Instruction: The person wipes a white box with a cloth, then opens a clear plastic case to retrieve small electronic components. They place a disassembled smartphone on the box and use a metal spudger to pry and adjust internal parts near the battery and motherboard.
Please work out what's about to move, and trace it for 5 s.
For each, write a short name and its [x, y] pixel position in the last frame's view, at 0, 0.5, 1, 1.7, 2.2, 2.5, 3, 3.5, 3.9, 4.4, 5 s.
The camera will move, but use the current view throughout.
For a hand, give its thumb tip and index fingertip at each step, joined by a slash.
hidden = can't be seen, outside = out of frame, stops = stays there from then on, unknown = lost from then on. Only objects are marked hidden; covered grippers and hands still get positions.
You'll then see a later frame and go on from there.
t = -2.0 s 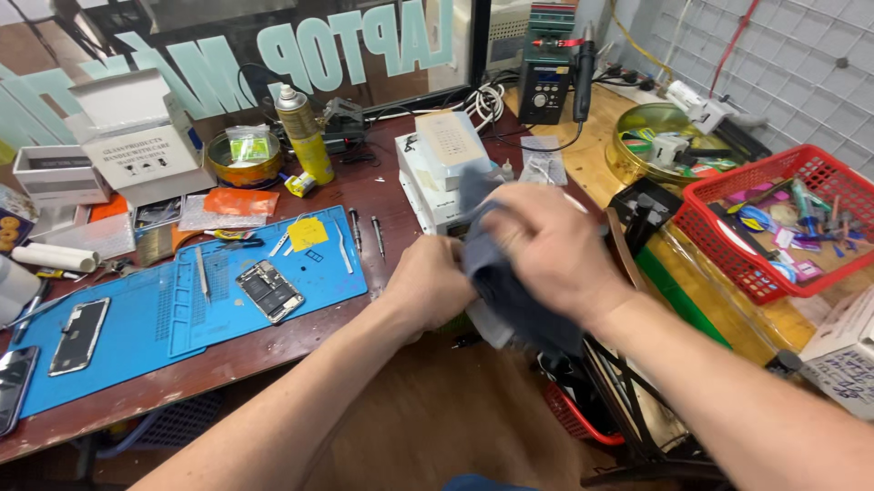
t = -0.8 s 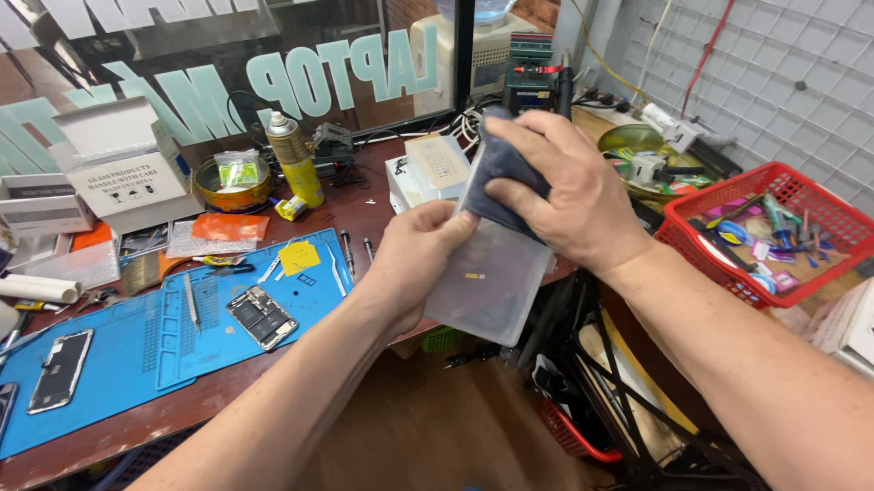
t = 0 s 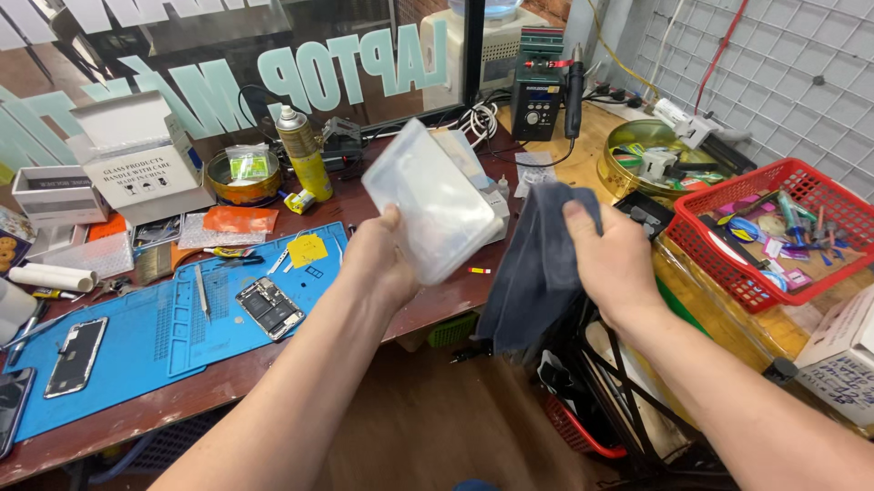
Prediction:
clear hinged plastic case: [432, 202] [473, 265] [470, 297] [480, 239] [386, 200] [431, 232] [435, 258] [441, 227] [422, 245] [456, 253] [405, 226]
dark blue-grey cloth: [539, 266] [491, 211] [484, 201] [513, 241] [490, 307] [455, 245] [459, 210] [524, 273] [629, 310] [612, 310] [619, 296]
left hand: [395, 210]/[421, 205] [457, 196]/[515, 208] [508, 264]/[508, 255] [466, 240]/[469, 235] [384, 202]/[387, 203] [422, 241]/[440, 233] [461, 231]/[493, 250] [461, 230]/[496, 245] [434, 255]/[456, 263] [466, 261]/[491, 272] [417, 225]/[439, 245]
right hand: [557, 198]/[546, 206] [499, 197]/[507, 169] [499, 203]/[501, 184] [520, 163]/[520, 176] [462, 249]/[473, 227] [470, 255]/[464, 212] [466, 224]/[471, 184] [534, 217]/[540, 213] [610, 330]/[611, 296] [614, 314]/[614, 278] [445, 213]/[439, 212]

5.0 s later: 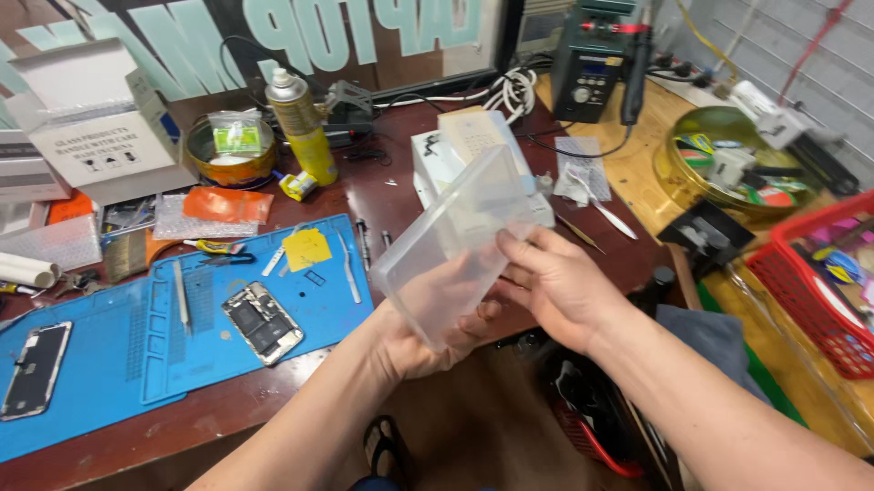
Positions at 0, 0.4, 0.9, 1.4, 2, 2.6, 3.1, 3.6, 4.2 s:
clear hinged plastic case: [453, 245] [376, 187] [366, 143] [396, 121] [414, 67] [370, 46] [348, 63] [350, 85] [330, 111]
left hand: [469, 246]/[498, 280] [342, 185]/[364, 186] [335, 147]/[355, 146] [360, 117]/[372, 118] [404, 84]/[376, 91] [306, 46]/[356, 73] [323, 63]/[321, 65] [316, 85]/[313, 87] [313, 130]/[321, 141]
right hand: [510, 234]/[497, 225] [409, 169]/[415, 172] [394, 147]/[406, 152] [432, 46]/[413, 50] [446, 25]/[442, 31] [446, 48]/[431, 29] [433, 44]/[436, 36] [433, 38]/[427, 41] [398, 64]/[401, 66]

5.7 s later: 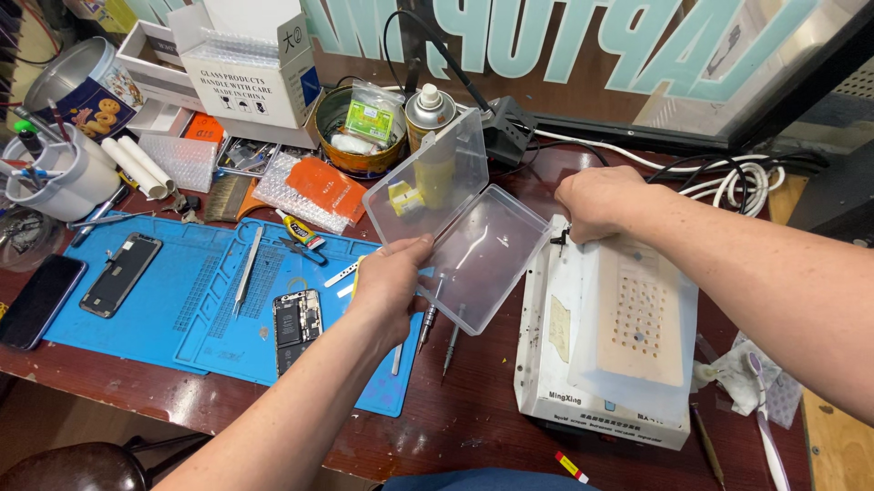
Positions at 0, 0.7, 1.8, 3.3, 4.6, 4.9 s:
clear hinged plastic case: [457, 218] [507, 161] [573, 140] [575, 136] [566, 142] [573, 140]
small black phone component with flex cable: [561, 237] [543, 168] [601, 170] [605, 164] [593, 172] [598, 169]
small silver metal shield plate: hidden hidden [659, 232] [631, 136] [606, 156] [613, 155]
left hand: [429, 238]/[436, 245] [477, 177]/[486, 189] [540, 154]/[550, 169] [547, 144]/[555, 160] [534, 153]/[543, 168] [538, 151]/[547, 164]
right hand: [588, 237]/[577, 222] [570, 175]/[566, 154] [671, 244]/[663, 223] [646, 143]/[643, 131] [655, 243]/[655, 235] [677, 205]/[676, 206]

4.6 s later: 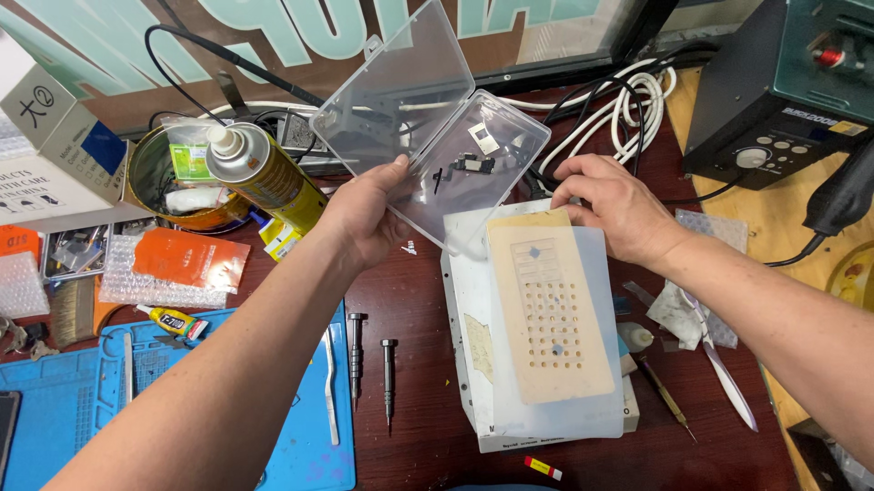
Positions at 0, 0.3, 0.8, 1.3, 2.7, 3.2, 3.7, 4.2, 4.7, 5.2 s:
clear hinged plastic case: [433, 132] [441, 127] [447, 123] [438, 126] [428, 130] [438, 132] [442, 119] [465, 114] stops
small black phone component with flex cable: [470, 165] [475, 160] [485, 155] [475, 157] [468, 159] [473, 165] [483, 148] [495, 145] stops
small silver metal shield plate: [482, 136] [490, 132] [499, 125] [488, 130] [479, 132] [487, 137] [497, 111] [514, 118] stops
left hand: [400, 157]/[419, 169] [405, 152]/[422, 162] [412, 145]/[433, 154] [407, 147]/[425, 160] [398, 156]/[414, 168] [405, 154]/[422, 162] [421, 134]/[439, 146] stops
right hand: [563, 217]/[561, 208] [573, 172]/[573, 172] [533, 127]/[522, 119] [578, 217]/[570, 207] [572, 217]/[570, 206] [560, 129]/[563, 125] [508, 133]/[498, 118] [577, 155]/[578, 147] [559, 218]/[572, 188] [568, 203]/[572, 194]

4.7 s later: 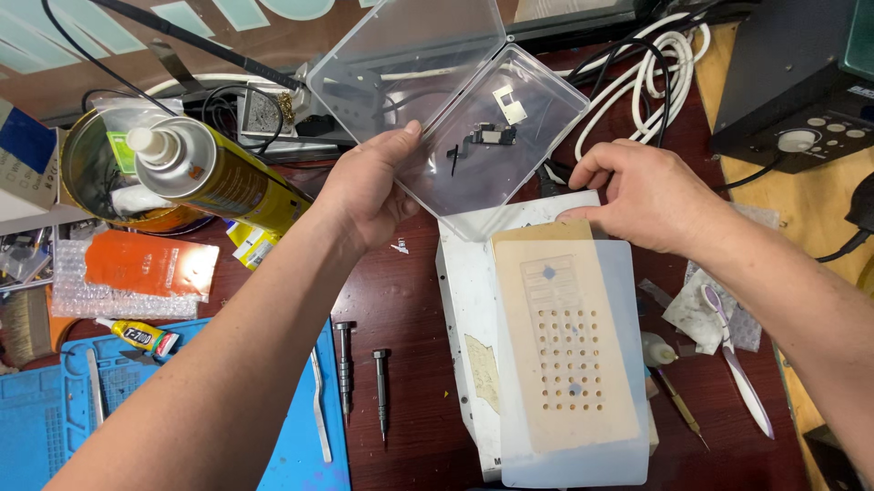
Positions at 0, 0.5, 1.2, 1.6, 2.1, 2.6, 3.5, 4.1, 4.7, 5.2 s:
clear hinged plastic case: [452, 101] [448, 101] [451, 109] [455, 106] [432, 102] [411, 116] [398, 118] [385, 119] stops
small black phone component with flex cable: [488, 136] [485, 137] [485, 152] [491, 154] [474, 143] [454, 148] [450, 144] [438, 149] stops
small silver metal shield plate: [509, 105] [507, 106] [507, 120] [513, 119] [494, 110] [471, 117] [463, 110] [448, 111] stops
bundle of white and black cables: [649, 85] [649, 85] [649, 85] [649, 85] [649, 85] [649, 85] [649, 85] [683, 111] [688, 65] [691, 79]
left hand: [415, 122]/[431, 139] [409, 126]/[427, 140] [415, 133]/[432, 147] [418, 137]/[435, 150] [398, 134]/[417, 147] [381, 144]/[399, 155] [367, 154]/[385, 164] [360, 163]/[380, 171] [353, 161]/[376, 169] [353, 166]/[373, 171]
right hand: [563, 223]/[577, 187] [573, 204]/[577, 192] [584, 195]/[582, 178] [535, 111]/[537, 115] [582, 96]/[566, 83] [573, 173]/[569, 183] [595, 204]/[571, 192] [590, 190]/[592, 177] [615, 84]/[625, 71] [610, 118]/[616, 99]

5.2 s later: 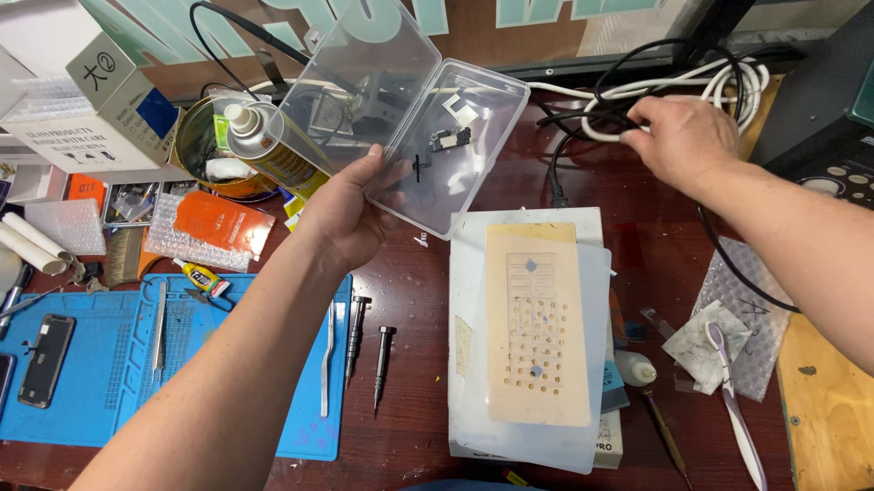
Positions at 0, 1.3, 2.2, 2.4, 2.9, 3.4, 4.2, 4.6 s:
clear hinged plastic case: [406, 113] [409, 127] [454, 114] [451, 113] [410, 101] [350, 164] [218, 333] [196, 348]
small black phone component with flex cable: [448, 140] [454, 152] [499, 137] [498, 136] [461, 122] [407, 202] [293, 362] [239, 395]
small silver metal shield plate: [460, 109] [466, 122] [520, 106] [519, 104] [478, 87] [431, 160] [308, 325] [265, 354]
left hand: [377, 148]/[394, 156] [383, 157]/[401, 165] [430, 129]/[448, 142] [426, 131]/[444, 143] [380, 123]/[405, 130] [301, 194]/[345, 193] [180, 390]/[234, 337] [151, 396]/[208, 349]
right hand: [626, 141]/[635, 124] [623, 196]/[631, 196] [546, 101]/[554, 100] [540, 97]/[544, 94] [538, 82]/[540, 67] [521, 143]/[488, 138] [311, 395]/[299, 353] [264, 425]/[272, 400]

